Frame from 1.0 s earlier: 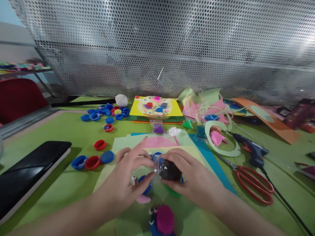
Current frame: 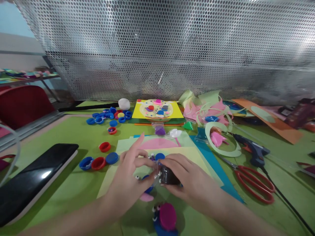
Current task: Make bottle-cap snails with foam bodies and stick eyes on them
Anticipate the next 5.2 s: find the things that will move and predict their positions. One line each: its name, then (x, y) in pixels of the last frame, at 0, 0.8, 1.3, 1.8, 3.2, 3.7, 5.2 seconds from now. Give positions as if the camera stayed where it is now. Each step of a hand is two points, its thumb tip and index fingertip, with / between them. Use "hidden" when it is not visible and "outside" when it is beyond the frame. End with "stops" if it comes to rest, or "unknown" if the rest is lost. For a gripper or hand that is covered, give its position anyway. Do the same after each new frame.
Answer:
black foam clay in a clear bag: (168, 175) (181, 151) (183, 149) (182, 149) stops
left hand: (155, 168)/(148, 139) (145, 159)/(140, 133) (147, 154)/(140, 135) (146, 145)/(145, 142) (146, 152)/(154, 134) (143, 153)/(153, 134) (139, 156)/(154, 135)
right hand: (165, 183)/(159, 164) (176, 154)/(174, 142) (178, 151)/(177, 140) (177, 152)/(175, 141) stops

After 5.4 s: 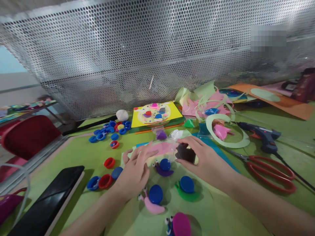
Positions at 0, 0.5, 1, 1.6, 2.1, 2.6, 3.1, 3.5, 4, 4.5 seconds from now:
black foam clay in a clear bag: (185, 153) (180, 175) (179, 189) (189, 165) (194, 138) hidden hidden hidden (189, 141) (189, 141)
white foam clay in a clear bag: (176, 134) (176, 134) (176, 134) (176, 134) (176, 134) (176, 134) (174, 136) (168, 142) (162, 161) (164, 163)
left hand: (144, 164)/(153, 141) (160, 176)/(162, 183) (161, 184)/(163, 190) (143, 168)/(151, 167) (142, 168)/(154, 150) (142, 168)/(154, 151) (147, 167)/(156, 151) (145, 165)/(147, 147) (147, 171)/(148, 169) (146, 172)/(148, 167)
right hand: (180, 158)/(178, 145) (174, 187)/(167, 168) (174, 177)/(173, 187) (183, 154)/(184, 161) (193, 133)/(191, 126) (186, 146)/(182, 145) (180, 140)/(172, 134) (175, 143)/(168, 139) (171, 163)/(163, 156) (170, 165)/(163, 159)

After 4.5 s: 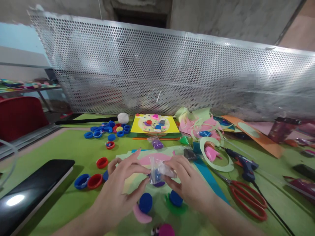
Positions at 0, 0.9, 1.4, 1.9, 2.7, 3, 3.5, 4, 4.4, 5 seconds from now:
white foam clay in a clear bag: (162, 170) (160, 172) (161, 178) (162, 184) (167, 168) (172, 163) (174, 158) (163, 178) (161, 184) (181, 152)
left hand: (143, 177)/(146, 172) (147, 171)/(134, 140) (150, 179)/(137, 143) (152, 188)/(144, 150) (145, 169)/(135, 140) (144, 168)/(142, 146) (146, 171)/(152, 173) (149, 177)/(149, 156) (151, 182)/(142, 147) (147, 164)/(132, 143)
right hand: (167, 174)/(162, 166) (163, 174)/(161, 159) (158, 184)/(160, 180) (160, 190)/(161, 192) (165, 170)/(164, 164) (168, 165)/(165, 155) (172, 161)/(169, 152) (160, 179)/(162, 186) (160, 184)/(168, 196) (180, 152)/(178, 148)

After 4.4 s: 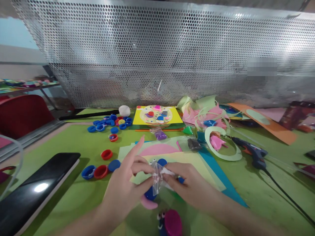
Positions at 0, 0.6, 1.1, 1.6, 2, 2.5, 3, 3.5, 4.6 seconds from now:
white foam clay in a clear bag: (164, 174) (184, 142) (182, 141) stops
small piece of white foam clay: hidden (145, 159) (147, 166) (145, 173) (155, 177) (156, 181) (156, 175) (156, 169) (156, 176)
left hand: (154, 172)/(143, 138) (149, 155)/(133, 135) (154, 169)/(152, 161) (154, 174)/(152, 149) (163, 177)/(158, 152) (165, 183)/(153, 151) (164, 181)/(153, 151) (156, 166)/(150, 146) (158, 174)/(156, 156)
right hand: (163, 173)/(171, 185) (183, 142)/(182, 138) (180, 148)/(182, 135) (173, 160)/(169, 146) (160, 186)/(153, 174) (162, 185)/(157, 183) (162, 187)/(155, 177) (176, 161)/(170, 162) (168, 168)/(162, 168)

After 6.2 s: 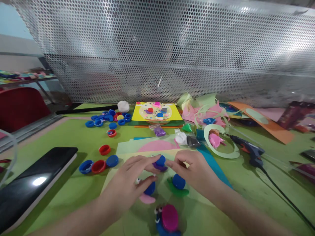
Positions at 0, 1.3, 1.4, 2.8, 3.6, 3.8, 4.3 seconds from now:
left hand: (150, 172)/(161, 158) (153, 170)/(163, 158) (154, 172)/(163, 161) (156, 186)/(168, 173) (151, 186)/(171, 152) (152, 189)/(170, 152) (155, 192)/(169, 154)
right hand: (166, 160)/(184, 172) (173, 164)/(168, 168) (172, 163)/(166, 166) (177, 157)/(173, 160) stops

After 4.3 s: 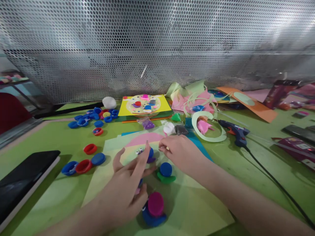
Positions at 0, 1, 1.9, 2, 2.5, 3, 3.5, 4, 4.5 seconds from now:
left hand: (141, 184)/(151, 146) (142, 187)/(152, 148) (149, 164)/(149, 141) (147, 161)/(144, 136) (151, 160)/(164, 148) (155, 163)/(165, 147) (144, 160)/(160, 139) (141, 171)/(158, 142) (144, 175)/(159, 144)
right hand: (164, 147)/(162, 152) (161, 152)/(159, 154) (153, 163)/(145, 134) (152, 159)/(146, 133) (162, 138)/(159, 128) (163, 139)/(160, 129) (166, 138)/(161, 129) (164, 139)/(161, 130) (165, 140)/(161, 131)

